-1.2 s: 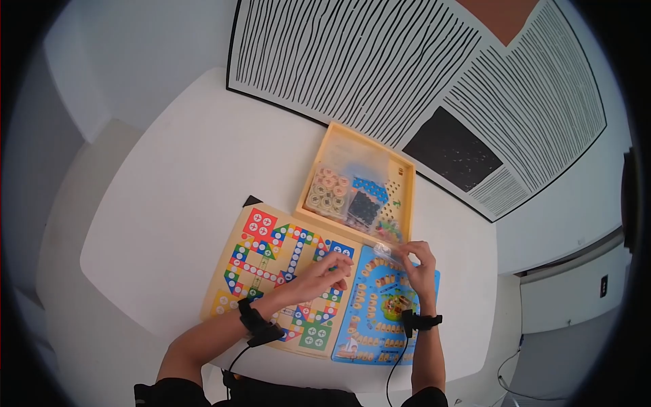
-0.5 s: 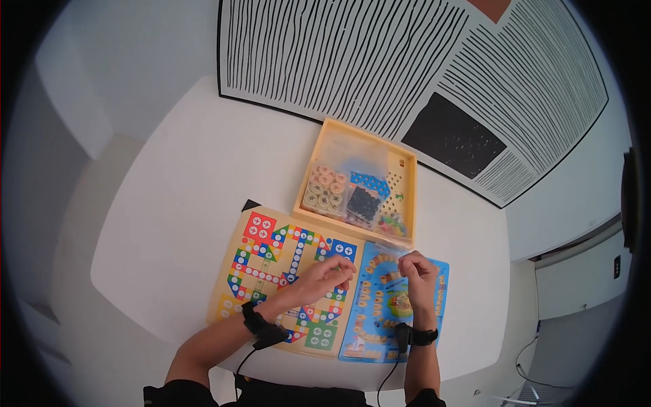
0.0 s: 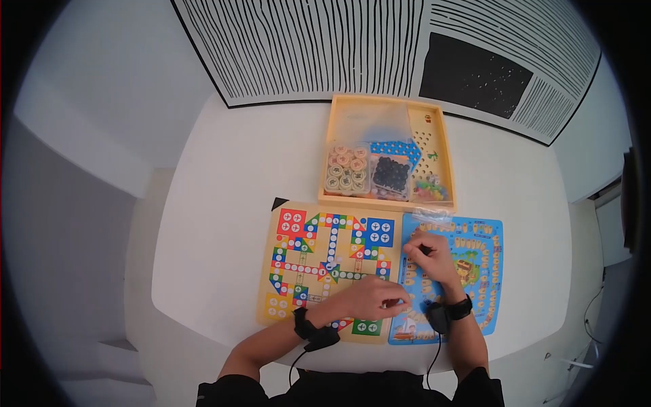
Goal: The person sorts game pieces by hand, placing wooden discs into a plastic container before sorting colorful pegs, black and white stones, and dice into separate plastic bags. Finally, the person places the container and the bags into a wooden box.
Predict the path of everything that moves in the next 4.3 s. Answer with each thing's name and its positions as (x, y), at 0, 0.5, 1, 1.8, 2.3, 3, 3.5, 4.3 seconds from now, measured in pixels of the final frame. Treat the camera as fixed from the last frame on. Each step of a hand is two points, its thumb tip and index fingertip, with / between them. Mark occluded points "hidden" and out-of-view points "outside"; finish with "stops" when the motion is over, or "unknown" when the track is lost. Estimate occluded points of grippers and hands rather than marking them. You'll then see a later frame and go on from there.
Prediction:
clear box of black stones: (391, 173) (391, 173) (392, 170) (374, 255) stops
clear box of white stones: hidden hidden hidden (393, 176) (425, 218) (422, 278) (424, 281) (413, 290)
left hand: (404, 308)/(405, 305) (341, 261)/(337, 248) (337, 263)/(336, 259) (323, 233)/(321, 231) (329, 239)/(333, 235) (370, 286)/(372, 280) (389, 327)/(392, 323) (373, 308)/(374, 302)
right hand: (404, 249)/(407, 252) (399, 247)/(400, 245) (389, 189)/(390, 152) (393, 196)/(391, 155) (428, 223)/(428, 195) (421, 299)/(425, 286) (423, 307)/(441, 264) (411, 316)/(404, 284)

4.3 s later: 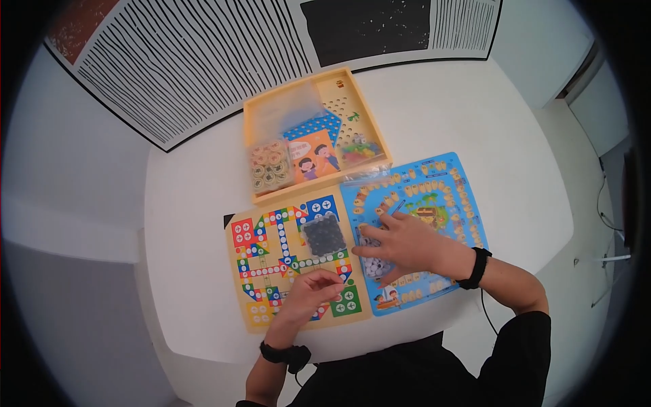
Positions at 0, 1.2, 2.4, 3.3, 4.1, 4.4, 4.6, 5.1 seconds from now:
clear box of black stones: (323, 236) (323, 236) (323, 236) (324, 236) (320, 240) (317, 240) (317, 204) (311, 150)
clear box of white stones: (374, 256) hidden (371, 248) (378, 257) (306, 164) (284, 172) (284, 172) hidden
left hand: (340, 287)/(340, 281) (358, 283)/(358, 267) (368, 275)/(358, 263) (327, 263)/(312, 217) (321, 261)/(309, 228) (319, 261)/(303, 235) (311, 250)/(296, 216) (254, 216)/(272, 214)
right hand: (384, 283)/(362, 253) (357, 270)/(368, 263) (363, 256)/(366, 229) (389, 267)/(394, 246) (324, 170)/(317, 147) (331, 252)/(316, 234) (330, 222)/(319, 198) (309, 164)/(314, 145)

